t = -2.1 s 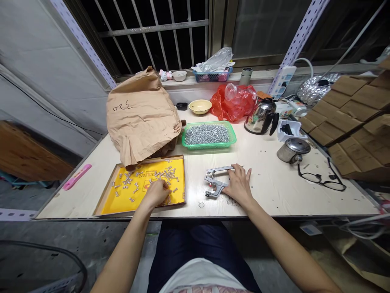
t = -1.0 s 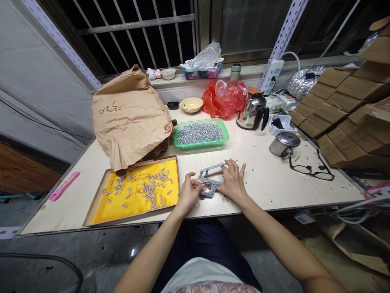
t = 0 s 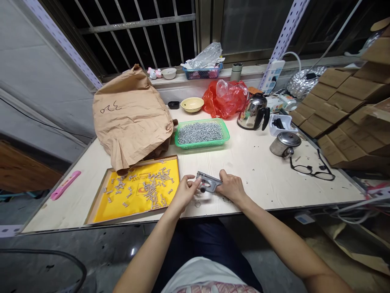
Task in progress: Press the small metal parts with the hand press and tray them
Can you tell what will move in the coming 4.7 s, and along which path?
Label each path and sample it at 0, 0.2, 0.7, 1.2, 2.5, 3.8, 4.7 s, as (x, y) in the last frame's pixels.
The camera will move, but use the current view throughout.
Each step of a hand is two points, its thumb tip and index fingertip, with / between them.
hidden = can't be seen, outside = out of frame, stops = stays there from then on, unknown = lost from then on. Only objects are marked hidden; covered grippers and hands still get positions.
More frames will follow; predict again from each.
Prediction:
small metal part: (200, 181) (203, 185) (198, 165) hidden hidden hidden hidden
left hand: (201, 179)/(198, 179) (206, 182)/(206, 192) (201, 162)/(199, 166) (167, 172)/(167, 175) (204, 189)/(203, 193) (206, 182)/(205, 185) (163, 187)/(163, 191)
right hand: (214, 182)/(221, 179) (219, 179)/(222, 180) (214, 177)/(225, 166) (212, 181)/(224, 168) (212, 182)/(222, 166) (213, 177)/(225, 165) (212, 181)/(223, 169)

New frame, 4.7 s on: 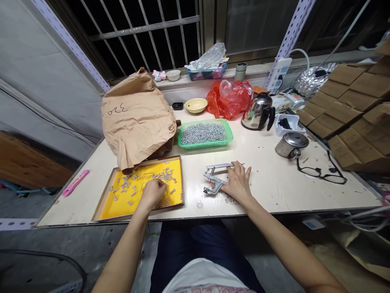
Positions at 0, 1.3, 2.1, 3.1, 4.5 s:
small metal part: (166, 185) (207, 185) (210, 187) (205, 183) hidden
left hand: (167, 186)/(166, 190) (210, 185)/(209, 187) (210, 189)/(209, 190) (206, 183)/(205, 185) (167, 175)/(166, 178)

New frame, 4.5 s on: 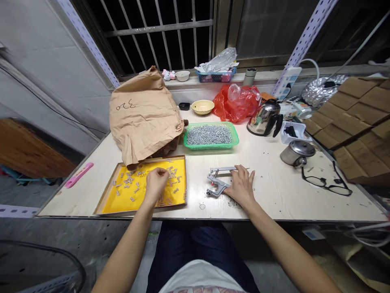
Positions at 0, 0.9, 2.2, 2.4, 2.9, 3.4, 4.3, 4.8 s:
small metal part: (168, 173) (211, 189) (209, 180) (206, 143) hidden hidden hidden hidden
small metal part: hidden hidden hidden hidden hidden (177, 171) (212, 188) (212, 187)
left hand: (172, 173)/(170, 175) (212, 191)/(210, 191) (209, 177)/(208, 181) (208, 142)/(208, 145) (163, 169)/(164, 171) (180, 173)/(178, 174) (212, 190)/(211, 191) (212, 187)/(210, 190)

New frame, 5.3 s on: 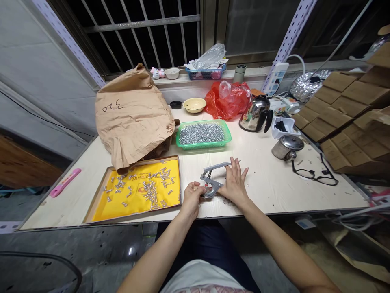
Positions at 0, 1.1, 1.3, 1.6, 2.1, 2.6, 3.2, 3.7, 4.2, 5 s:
small metal part: (206, 188) (205, 189) (204, 189) (196, 159) hidden hidden hidden hidden hidden hidden
small metal part: hidden hidden hidden hidden hidden (160, 177) (207, 188) stops
left hand: (207, 188)/(199, 184) (207, 188)/(206, 191) (206, 190)/(205, 192) (198, 156)/(196, 160) (167, 160)/(166, 162) (162, 177)/(159, 178) (208, 190)/(205, 191) stops
right hand: (213, 183)/(224, 167) (217, 181)/(224, 179) (212, 182)/(222, 170) (214, 181)/(226, 169) (213, 183)/(224, 170) (213, 184)/(224, 171) (212, 184)/(223, 168) (213, 183)/(225, 167) (213, 183)/(224, 167) (215, 181)/(223, 171)

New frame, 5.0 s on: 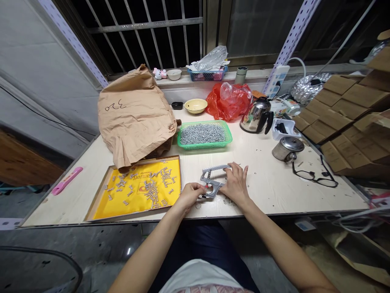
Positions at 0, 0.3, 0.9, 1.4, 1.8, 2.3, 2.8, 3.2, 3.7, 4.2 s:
small metal part: (207, 189) (201, 181) (207, 189) (196, 148) hidden hidden hidden hidden hidden hidden
small metal part: hidden hidden hidden hidden hidden hidden (199, 184) (204, 190) (205, 191) (204, 186)
left hand: (208, 190)/(206, 191) (201, 178)/(203, 186) (210, 190)/(207, 192) (198, 144)/(196, 149) (170, 150)/(170, 150) (159, 182)/(165, 180) (197, 184)/(195, 185) (206, 191)/(204, 193) (207, 194)/(203, 197) (206, 183)/(201, 193)
right hand: (216, 181)/(224, 171) (214, 185)/(224, 177) (215, 181)/(222, 170) (213, 183)/(224, 170) (213, 184)/(224, 171) (213, 185)/(223, 172) (212, 184)/(223, 168) (213, 184)/(224, 168) (214, 183)/(221, 169) (216, 184)/(223, 181)

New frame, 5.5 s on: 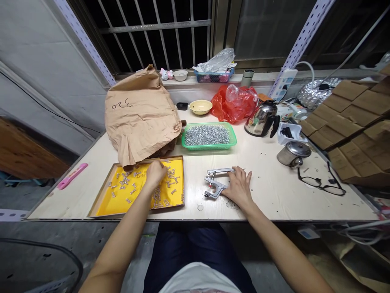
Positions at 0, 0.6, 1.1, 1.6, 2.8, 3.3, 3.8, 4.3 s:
silver metal hand press: (218, 183) (217, 183) (218, 183) (218, 184) (219, 181) (217, 185) (211, 183) (190, 180)
small metal part: hidden (181, 167) (210, 188) (209, 189) (201, 140) hidden hidden hidden
left hand: (163, 169)/(164, 170) (182, 168)/(182, 167) (211, 190)/(208, 190) (210, 192)/(207, 193) (202, 140)/(201, 144) (161, 167)/(165, 167) (167, 166)/(171, 165) (179, 191)/(177, 183)
right hand: (216, 186)/(227, 174) (215, 187)/(226, 172) (216, 184)/(229, 168) (216, 184)/(229, 168) (218, 183)/(230, 172) (215, 188)/(226, 174) (210, 187)/(221, 171) (190, 183)/(198, 162)

